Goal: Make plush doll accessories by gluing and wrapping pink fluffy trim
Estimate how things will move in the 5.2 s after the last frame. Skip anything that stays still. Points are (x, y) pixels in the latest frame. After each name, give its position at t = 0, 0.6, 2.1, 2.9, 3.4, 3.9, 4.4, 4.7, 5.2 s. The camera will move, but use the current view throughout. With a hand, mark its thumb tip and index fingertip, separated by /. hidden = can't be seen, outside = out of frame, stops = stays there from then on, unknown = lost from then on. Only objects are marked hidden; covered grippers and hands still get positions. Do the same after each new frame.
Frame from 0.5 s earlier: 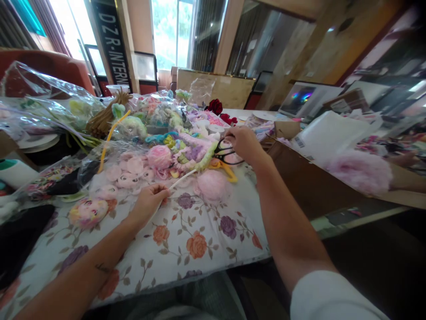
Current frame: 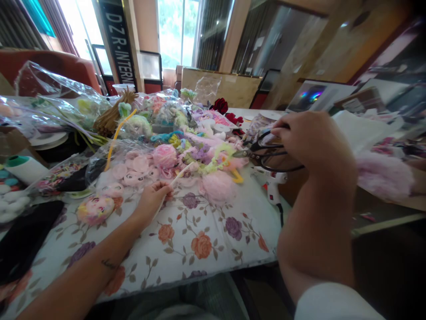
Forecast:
black-handled scissors: (265, 153) (224, 169) (176, 178) (197, 184) (190, 196) (189, 197) (190, 197) (189, 194) (187, 194)
long white pipe cleaner: (173, 182) (154, 181) (166, 194) (149, 193) (152, 193) (152, 194) (151, 194) (145, 200) (131, 219)
left hand: (174, 187)/(170, 189) (158, 178)/(156, 180) (173, 187)/(171, 188) (158, 176)/(156, 178) (161, 181)/(159, 184) (161, 182)/(160, 184) (160, 181)/(158, 180) (161, 181)/(164, 175) (159, 182)/(165, 172)
right hand: (277, 129)/(272, 131) (244, 161)/(243, 161) (187, 175)/(190, 166) (191, 189)/(196, 187) (193, 201)/(198, 201) (193, 203)/(197, 203) (190, 201)/(196, 203) (181, 200)/(197, 206) (178, 201)/(195, 205)

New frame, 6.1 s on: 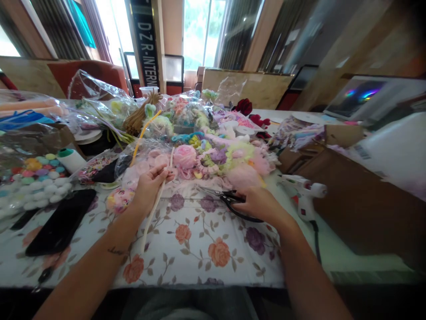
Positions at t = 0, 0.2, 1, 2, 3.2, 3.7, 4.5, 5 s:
long white pipe cleaner: (154, 207) (147, 211) (168, 191) (192, 192) (196, 190) (201, 194) (203, 189) (203, 190)
left hand: (170, 170)/(167, 164) (173, 173)/(171, 171) (160, 170)/(157, 170) (193, 195)/(190, 195) (192, 197)/(194, 192) (194, 198)/(191, 204) (189, 196)/(190, 204) (192, 196)/(194, 206)
right hand: (234, 202)/(237, 204) (235, 202)/(238, 203) (180, 223)/(170, 216) (193, 193)/(191, 196) (194, 190)/(195, 198) (207, 187)/(212, 194) (198, 190)/(195, 194) (196, 193)/(196, 193)

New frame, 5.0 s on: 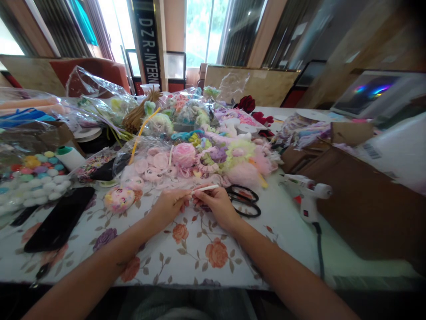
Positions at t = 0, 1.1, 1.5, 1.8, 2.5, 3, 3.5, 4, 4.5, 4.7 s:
long white pipe cleaner: (201, 189) (193, 184) (202, 193) (200, 192) (201, 188) (199, 193) (204, 200) (204, 189) (199, 184) (198, 189)
left hand: (190, 195)/(193, 205) (184, 184)/(179, 192) (191, 191)/(186, 200) (190, 189)/(186, 194) (194, 194)/(190, 198) (194, 193)/(191, 198) (193, 191)/(188, 196) (193, 193)/(193, 195) (190, 190)/(192, 190) (188, 189)/(189, 190)
right hand: (194, 192)/(194, 192) (204, 184)/(204, 186) (198, 192)/(193, 191) (199, 190)/(196, 190) (196, 195)/(198, 204) (195, 193)/(197, 202) (198, 196)/(191, 189) (196, 191)/(199, 205) (196, 194)/(190, 195) (195, 196)/(189, 190)

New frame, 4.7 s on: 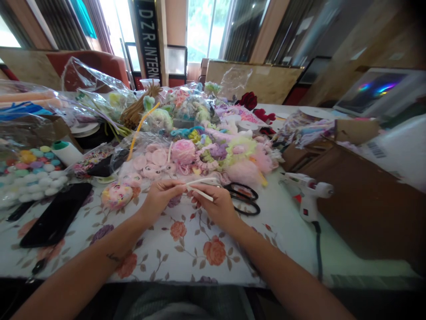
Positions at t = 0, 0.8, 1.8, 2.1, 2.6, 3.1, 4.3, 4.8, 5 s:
left hand: (186, 187)/(188, 187) (191, 191)/(193, 194) (189, 195)/(197, 191) (187, 192)/(192, 195) (190, 197)/(192, 202) (187, 194)/(188, 202) (190, 193)/(191, 200) stops
right hand: (194, 194)/(187, 188) (194, 188)/(194, 199) (193, 192)/(191, 198) (196, 192)/(188, 192) (194, 192)/(196, 202) (197, 195)/(186, 195) (196, 190)/(197, 197) (194, 193)/(191, 194) (198, 192)/(191, 191)

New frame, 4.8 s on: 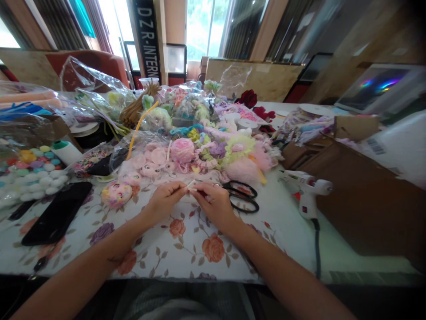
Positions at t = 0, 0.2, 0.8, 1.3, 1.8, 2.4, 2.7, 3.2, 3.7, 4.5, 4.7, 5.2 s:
left hand: (188, 188)/(189, 196) (190, 190)/(190, 198) (188, 193)/(185, 203) (190, 193)/(190, 202) (188, 193)/(189, 200) (189, 195)/(186, 205) (188, 195)/(187, 203) (188, 194)/(184, 205) (188, 189)/(189, 197) (188, 194)/(186, 203) (188, 195)/(185, 203) (184, 185)/(189, 186)
right hand: (192, 191)/(190, 192) (197, 190)/(190, 189) (191, 189)/(195, 200) (198, 190)/(190, 191) (194, 188)/(194, 197) (194, 191)/(194, 198) (193, 191)/(195, 197) (193, 192)/(193, 198) (192, 190)/(190, 187) (192, 189)/(193, 195) (192, 189)/(194, 194) (213, 242)/(197, 245)

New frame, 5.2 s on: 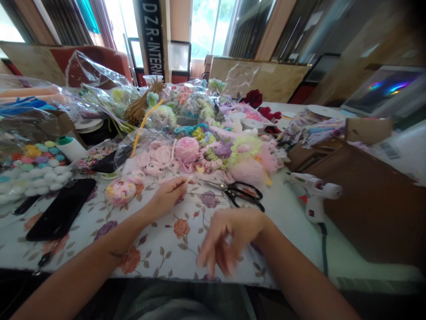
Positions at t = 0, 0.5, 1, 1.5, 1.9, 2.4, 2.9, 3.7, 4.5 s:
long white pipe cleaner: (190, 181) (195, 195) (197, 186) (197, 184) (198, 184) (198, 183) (193, 188) stops
left hand: (190, 185)/(193, 186) (200, 196)/(197, 197) (192, 188)/(191, 195) (190, 186)/(189, 191) (189, 186)/(184, 189) (189, 184)/(184, 188) (189, 188)/(184, 190) (190, 187)/(189, 187) (189, 186)/(190, 188)
right hand: (223, 245)/(204, 247) (197, 194)/(200, 194) (206, 180)/(210, 186) (208, 177)/(213, 183) (210, 177)/(215, 182) (210, 177)/(214, 182) (199, 190)/(197, 191) (200, 186)/(199, 190) (200, 185)/(201, 192)

